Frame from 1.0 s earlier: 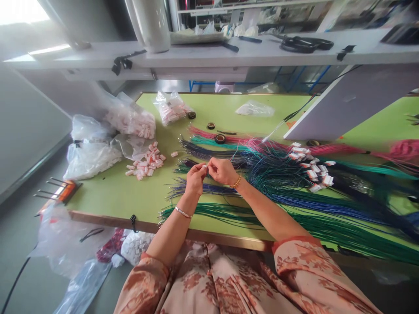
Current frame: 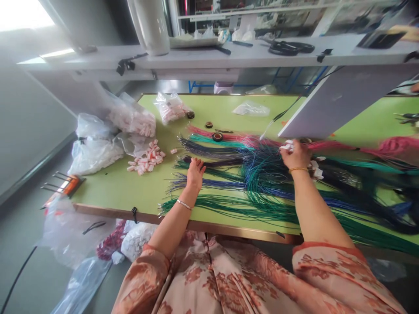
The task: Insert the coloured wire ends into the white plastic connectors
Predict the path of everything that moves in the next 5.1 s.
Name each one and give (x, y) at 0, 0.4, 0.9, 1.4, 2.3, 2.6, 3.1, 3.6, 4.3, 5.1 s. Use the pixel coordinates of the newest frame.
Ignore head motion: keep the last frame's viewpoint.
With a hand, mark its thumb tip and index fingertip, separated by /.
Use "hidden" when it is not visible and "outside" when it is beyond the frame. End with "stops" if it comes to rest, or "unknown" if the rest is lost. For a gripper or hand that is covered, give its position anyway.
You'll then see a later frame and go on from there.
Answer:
white plastic connector: (174, 151) hidden hidden hidden (167, 186) (171, 187) (173, 189) (175, 193) (176, 198) (173, 191)
left hand: (193, 158)/(198, 156) (185, 146)/(186, 142) (174, 156)/(176, 154) (163, 153)/(163, 150) (168, 189)/(166, 182) (172, 190)/(171, 183) (175, 192)/(174, 184) (176, 195)/(174, 190) (177, 201)/(176, 194) (174, 194)/(173, 188)
right hand: (285, 147)/(286, 144) (280, 147)/(282, 143) (211, 190)/(208, 189) (198, 190)/(195, 189) (173, 193)/(175, 194) (180, 192)/(182, 194) (181, 194)/(185, 196) (181, 199)/(183, 201) (193, 176)/(193, 177) (181, 178)/(181, 180)

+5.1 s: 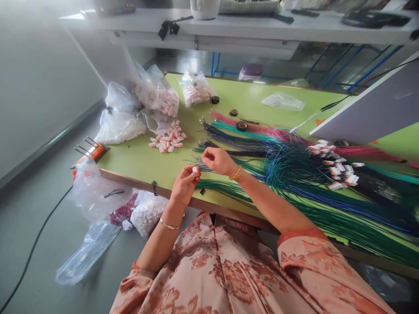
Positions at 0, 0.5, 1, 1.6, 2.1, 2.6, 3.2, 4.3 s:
white plastic connector: (196, 170) (200, 166) (205, 165) (205, 167) (207, 169) (203, 168) (203, 168) (205, 163)
left hand: (198, 172)/(196, 167) (201, 169)/(199, 164) (206, 167)/(203, 162) (209, 167)/(204, 165) (211, 168)/(206, 167) (206, 167)/(202, 166) (205, 168)/(202, 166) (207, 164)/(204, 160)
right hand: (204, 159)/(203, 161) (208, 162)/(208, 163) (212, 169)/(212, 170) (211, 172)/(212, 174) (211, 172)/(213, 174) (218, 154)/(218, 155) (220, 150)/(220, 150) (215, 165)/(217, 168)

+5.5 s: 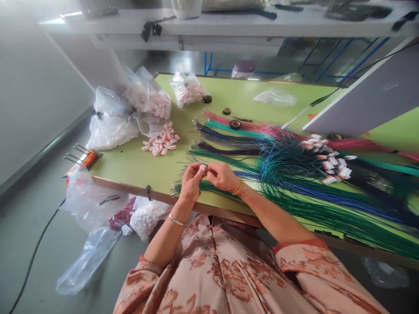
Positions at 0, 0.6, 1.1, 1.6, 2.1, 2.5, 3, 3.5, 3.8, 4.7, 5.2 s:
white plastic connector: (202, 167) (200, 164) (199, 164) (200, 162) (205, 162) stops
left hand: (205, 168)/(202, 165) (202, 165)/(199, 161) (202, 165)/(199, 162) (203, 164)/(200, 160) (206, 164)/(204, 159) (207, 163)/(205, 160) (210, 161)/(207, 159) stops
right hand: (208, 174)/(211, 177) (217, 149)/(217, 150) (217, 143)/(215, 144) (205, 154)/(206, 155) (213, 165)/(214, 167) (214, 166)/(214, 168) (214, 165)/(215, 169) (216, 155)/(216, 159) (217, 141)/(215, 144) stops

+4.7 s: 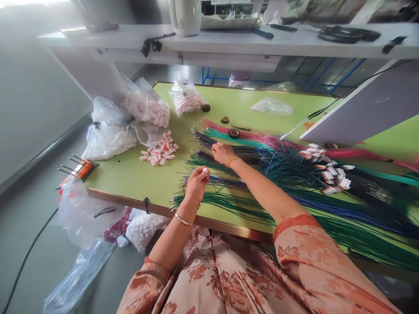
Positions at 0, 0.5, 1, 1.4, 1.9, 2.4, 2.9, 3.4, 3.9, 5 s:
white plastic connector: (206, 170) (204, 171) (204, 170) (204, 168) (205, 168) (206, 170) (207, 170) (212, 160) stops
left hand: (207, 171)/(205, 169) (207, 171)/(205, 169) (206, 170)/(204, 168) (206, 170)/(203, 166) (208, 170)/(204, 167) (209, 170)/(205, 168) (212, 170)/(206, 170) (214, 160)/(211, 157) stops
right hand: (213, 150)/(213, 151) (214, 149)/(213, 150) (207, 147)/(207, 148) (210, 167)/(211, 167) (211, 171)/(213, 172) (209, 172)/(212, 174) (210, 173)/(213, 175) (224, 140)/(222, 142) (222, 139)/(220, 139) (203, 127)/(203, 128)

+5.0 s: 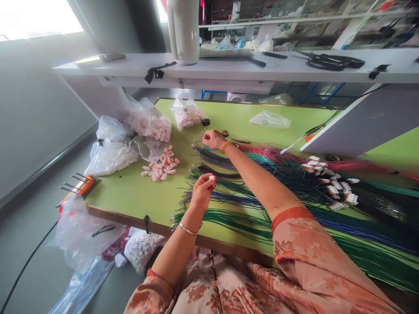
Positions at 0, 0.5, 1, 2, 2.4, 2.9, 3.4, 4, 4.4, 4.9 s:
left hand: (214, 178)/(212, 175) (212, 178)/(209, 175) (215, 178)/(211, 175) (214, 177)/(211, 175) (215, 178)/(211, 176) (220, 172)/(216, 169) (218, 173)/(215, 170) stops
right hand: (205, 142)/(204, 143) (210, 166)/(211, 166) (218, 179)/(219, 180) (217, 180)/(218, 183) (219, 177)/(218, 179) (227, 151)/(226, 151) (229, 148)/(228, 147) (210, 152)/(210, 153) (218, 169)/(219, 170) (220, 171)/(222, 174)

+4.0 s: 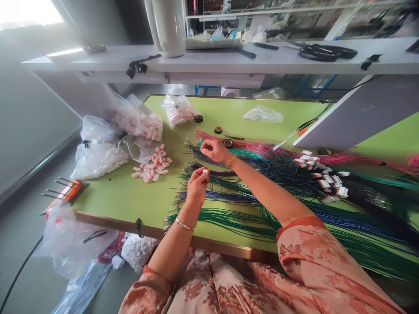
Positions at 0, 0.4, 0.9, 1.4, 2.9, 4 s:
right hand: (202, 151)/(203, 152) (211, 168)/(212, 169) (213, 171)/(215, 173) (213, 172)/(213, 175) (207, 129)/(206, 129) (217, 174)/(219, 175)

